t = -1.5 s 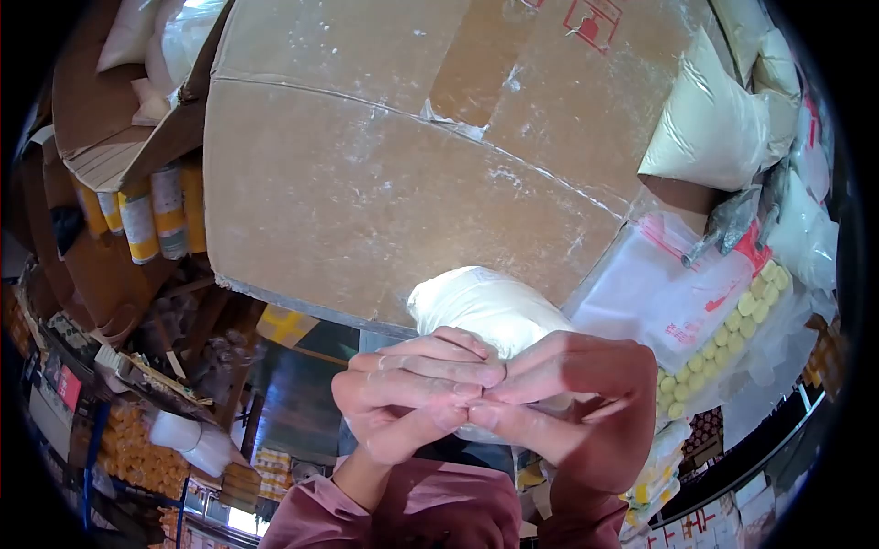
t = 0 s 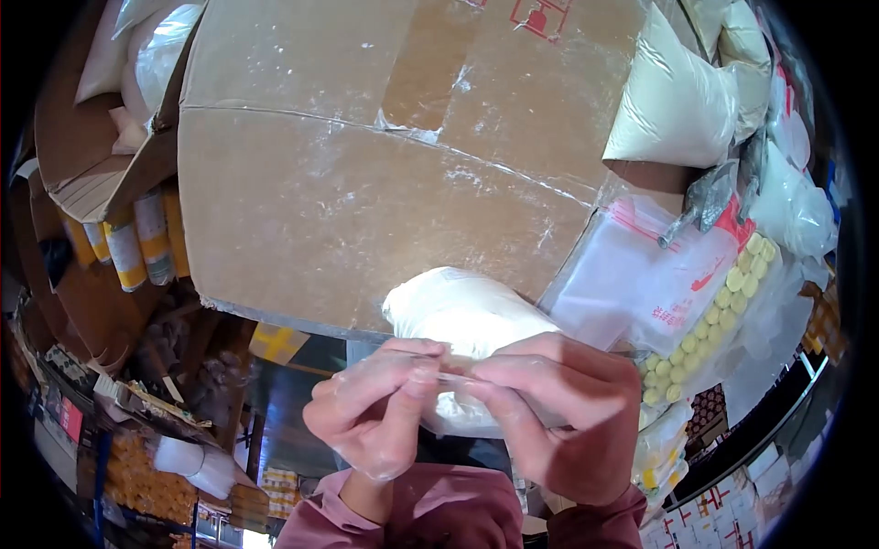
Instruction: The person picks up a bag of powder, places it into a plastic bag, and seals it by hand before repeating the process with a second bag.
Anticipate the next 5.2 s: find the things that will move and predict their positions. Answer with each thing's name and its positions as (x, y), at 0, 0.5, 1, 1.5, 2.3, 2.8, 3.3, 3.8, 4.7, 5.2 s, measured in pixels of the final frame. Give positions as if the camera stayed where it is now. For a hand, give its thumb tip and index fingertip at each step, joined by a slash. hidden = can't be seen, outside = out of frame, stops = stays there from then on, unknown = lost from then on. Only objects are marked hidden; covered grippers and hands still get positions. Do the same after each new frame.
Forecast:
zip bag of white powder: (464, 336) (475, 349) (469, 355) (446, 341) (481, 240) outside stops
clear zip bag with red strip: (602, 274) (602, 274) (602, 274) (602, 274) (602, 274) (602, 274) (602, 274) (604, 283) (634, 419) outside
left hand: (428, 375)/(429, 365) (410, 365)/(413, 357) (384, 354)/(395, 365) (485, 422)/(443, 313) (544, 320)/(469, 176) (494, 127)/(508, 112) (653, 265)/(667, 252) (642, 245)/(662, 235) (681, 438)/(679, 443) unknown
right hand: (487, 383)/(486, 372) (558, 398)/(570, 394) (601, 398)/(615, 396) (575, 425)/(603, 317) (551, 277)/(561, 201) (578, 273)/(570, 253) (671, 279)/(683, 268) (669, 267)/(690, 256) (726, 458)/(735, 450) outside

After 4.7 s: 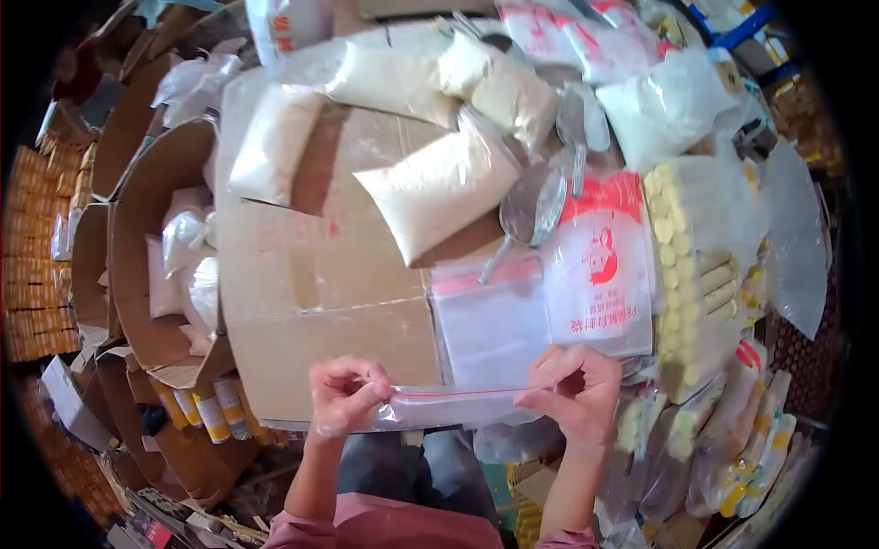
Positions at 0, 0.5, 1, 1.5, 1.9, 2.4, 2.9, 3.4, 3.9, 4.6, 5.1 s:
clear zip bag with red strip: (453, 406) (344, 462) (216, 514) (184, 537) outside outside (221, 528) (280, 497) (363, 504) (323, 463) (312, 440)
left hand: (385, 383)/(379, 385) (269, 544)/(266, 528) outside unknown
right hand: (514, 401)/(546, 391) (358, 511)/(341, 482) outside unknown

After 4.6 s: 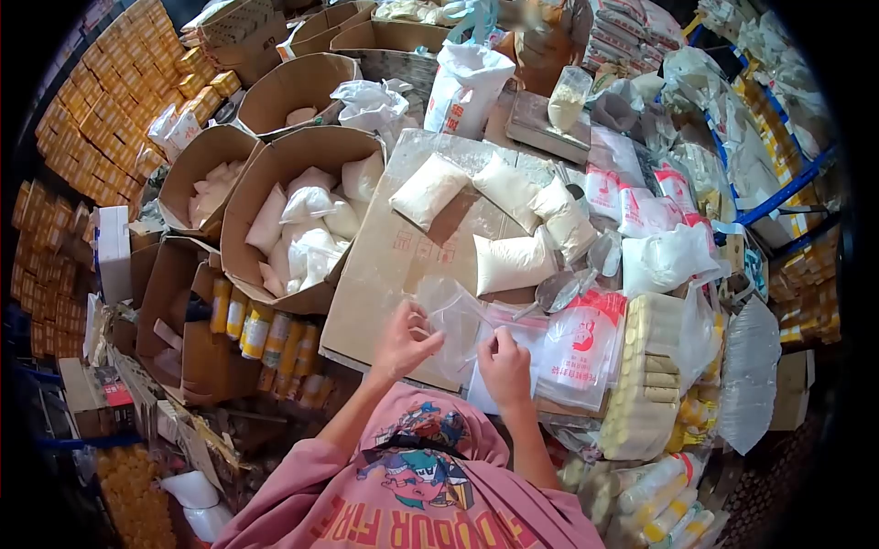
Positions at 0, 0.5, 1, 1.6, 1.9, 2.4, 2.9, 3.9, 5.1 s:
zip bag of white powder: (514, 261) (514, 261) (514, 261) (514, 261) (514, 261) (514, 261) (514, 261) (516, 256) (457, 263)
clear zip bag with red strip: (450, 324) (457, 309) (441, 317) (437, 352) (451, 357) (462, 362) (450, 370) (456, 384) (483, 411)
left hand: (441, 334)/(428, 315) (452, 344)/(438, 307) (432, 346)/(428, 323) (422, 377)/(433, 377) (428, 371)/(439, 371) (420, 382)/(429, 375) (402, 381)/(400, 375) (482, 283)/(487, 263) (460, 259)/(472, 260)
right hand: (485, 340)/(493, 345) (471, 355)/(470, 368) (475, 358)/(473, 370) (502, 366)/(513, 345) (467, 360)/(467, 349) (510, 361)/(500, 355) (486, 381)/(482, 371) (488, 389)/(489, 394) (476, 415)/(475, 424)

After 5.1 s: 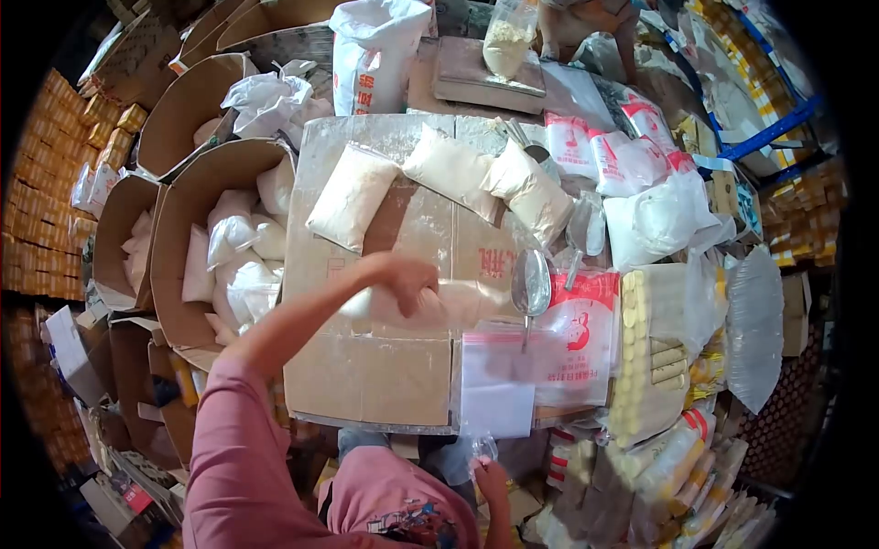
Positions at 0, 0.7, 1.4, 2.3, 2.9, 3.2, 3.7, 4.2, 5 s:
clear zip bag with red strip: (479, 453) (415, 451) (411, 381) (385, 365) (395, 365) (396, 358) (401, 370) (409, 377) (408, 363)
left hand: (406, 313)/(422, 305) (393, 446)/(395, 444) (388, 369)/(388, 360) (369, 344)/(370, 337) (365, 350)/(367, 347) (370, 345)/(370, 341) (382, 346)/(374, 348) (387, 356)/(382, 356) (381, 347)/(375, 330)
right hand: (473, 461)/(474, 466) (435, 434)/(427, 432) (445, 365)/(448, 365) (424, 366)/(431, 364) (429, 363)/(435, 364) (427, 366)/(431, 362) (435, 364)/(441, 367) (441, 385)/(450, 373) (443, 355)/(444, 353)

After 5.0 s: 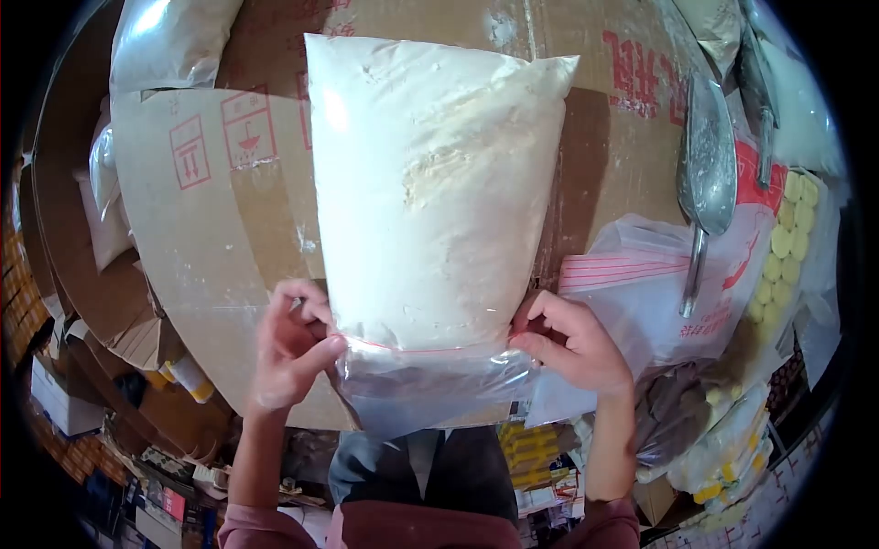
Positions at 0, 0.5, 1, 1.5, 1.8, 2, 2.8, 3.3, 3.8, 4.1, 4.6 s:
zip bag of white powder: (430, 199) (431, 198) (335, 98) (343, 374) (370, 331) (369, 339) (382, 368) (401, 374) (383, 383) (401, 362) (401, 355)
clear zip bag with red strip: (429, 387) (410, 404) (324, 496) outside (384, 548) (367, 533) (387, 500) (424, 499) (401, 504) (424, 469) (406, 480)
left hand: (346, 342)/(322, 290) (351, 384)/(363, 338) (188, 413)/(175, 369) (172, 382)/(185, 406) (189, 290)/(199, 335) (241, 279)/(257, 325) (306, 386)/(321, 397) (347, 415)/(341, 403) (327, 401)/(318, 395) (353, 395)/(343, 367) (337, 443)/(348, 399)
right hand: (518, 339)/(520, 333) (522, 354)/(519, 336) (641, 407)/(650, 371) (590, 422)/(598, 422) (591, 343)/(577, 308) (520, 417)/(543, 356) (449, 448)/(461, 416) (508, 405)/(506, 388) (479, 384)/(479, 377) (504, 413)/(505, 365) (479, 430)/(468, 406)

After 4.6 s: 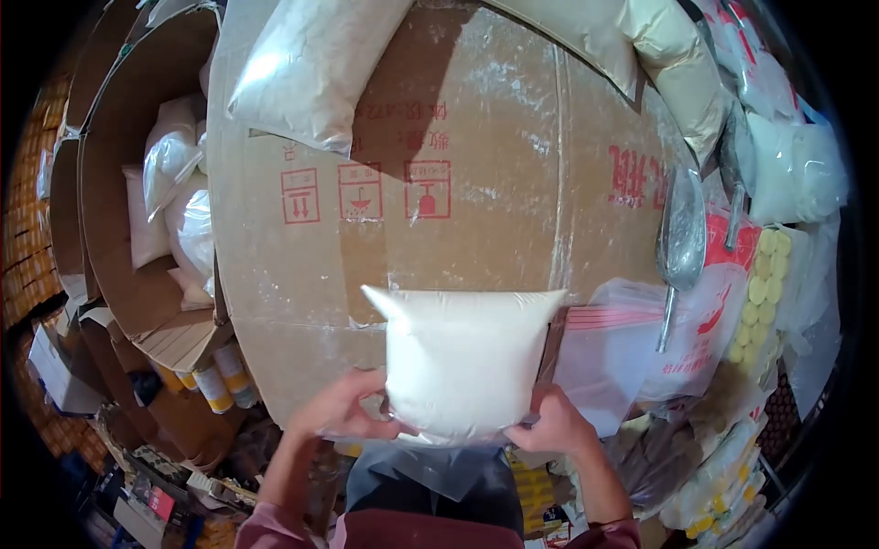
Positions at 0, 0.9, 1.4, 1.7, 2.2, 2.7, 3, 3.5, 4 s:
zip bag of white powder: (463, 362) outside outside outside outside outside outside (416, 523) (406, 507)
clear zip bag with red strip: (450, 461) outside outside outside outside outside outside (423, 540) (409, 525)
left hand: (401, 431)/(416, 396) outside outside outside outside outside outside outside (355, 535)/(349, 521)
right hand: (505, 426)/(497, 409) outside outside outside outside outside outside (502, 544)/(490, 533) outside

